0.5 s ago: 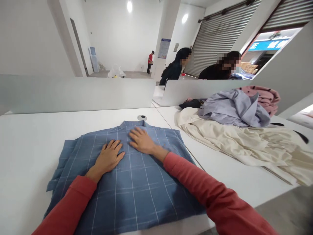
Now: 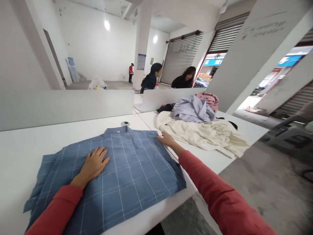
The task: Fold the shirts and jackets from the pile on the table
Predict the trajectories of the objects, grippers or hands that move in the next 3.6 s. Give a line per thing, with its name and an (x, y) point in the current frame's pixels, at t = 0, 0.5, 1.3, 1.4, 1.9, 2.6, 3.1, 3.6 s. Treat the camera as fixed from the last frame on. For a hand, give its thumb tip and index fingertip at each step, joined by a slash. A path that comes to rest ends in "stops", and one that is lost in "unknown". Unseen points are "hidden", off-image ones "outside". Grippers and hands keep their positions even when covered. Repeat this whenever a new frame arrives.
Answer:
blue checked shirt: (115, 175) (110, 177) (83, 196) (59, 210) (69, 201) (75, 189) (75, 189) (77, 186)
left hand: (107, 157)/(107, 151) (173, 195)/(169, 181) (127, 173)/(134, 169) (101, 188)/(109, 181) outside (73, 230)/(71, 215) (97, 231)/(114, 203) (100, 223)/(106, 206)
right hand: (155, 135)/(160, 132) (153, 142)/(159, 138) (125, 115)/(126, 116) (100, 118)/(101, 119) (55, 168)/(55, 170) (79, 196)/(81, 176) (108, 191)/(102, 177) (115, 222)/(101, 202)

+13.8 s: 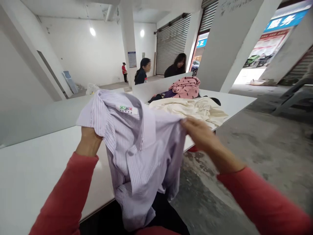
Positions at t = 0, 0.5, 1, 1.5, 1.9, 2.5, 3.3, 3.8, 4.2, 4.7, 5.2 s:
lavender striped shirt: (142, 157) (121, 146) (99, 134) (117, 149) (118, 150) (118, 150) (118, 150) (120, 146) stops

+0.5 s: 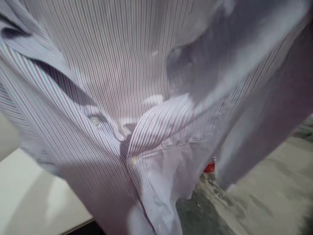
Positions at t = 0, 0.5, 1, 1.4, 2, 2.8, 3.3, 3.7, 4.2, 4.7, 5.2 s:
lavender striped shirt: hidden hidden (130, 174) (131, 177) (131, 177) (131, 177) (130, 163) (130, 158) stops

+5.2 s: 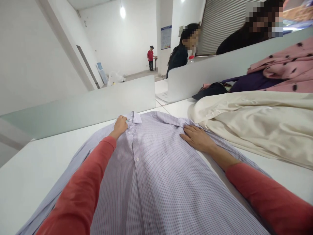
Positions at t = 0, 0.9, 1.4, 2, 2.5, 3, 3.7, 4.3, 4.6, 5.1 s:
lavender striped shirt: (140, 171) (141, 172) (141, 173) (141, 174) (143, 183) (143, 183) (143, 183) (143, 183) (143, 191) (132, 213)
left hand: (126, 123)/(128, 122) (133, 121)/(131, 123) (132, 119)/(131, 121) (133, 125)/(131, 122) (129, 128)/(126, 127) (134, 136)/(131, 133) outside outside/(160, 206) (166, 163)/(165, 155) (154, 127)/(166, 135)
right hand: (182, 135)/(182, 132) (182, 135)/(182, 132) (182, 135)/(182, 132) (182, 135)/(182, 131) (180, 138)/(180, 132) (210, 177)/(200, 150) unknown

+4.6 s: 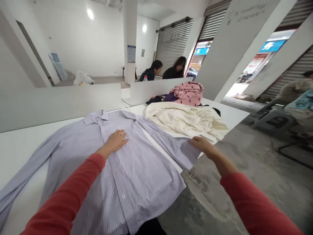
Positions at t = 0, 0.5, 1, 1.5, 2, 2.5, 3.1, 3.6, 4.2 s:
lavender striped shirt: (112, 163) (108, 158) (115, 162) (112, 162) (111, 162) (109, 161) (110, 151) (110, 152) (109, 150)
left hand: (128, 141)/(127, 137) (121, 117)/(128, 124) (126, 107)/(127, 109) (114, 129)/(110, 124) (106, 155)/(99, 149) (76, 132)/(78, 129) (93, 150)/(89, 143) (83, 149)/(89, 142) (79, 149)/(80, 144)
right hand: (190, 140)/(191, 143) (173, 64)/(171, 63) unknown

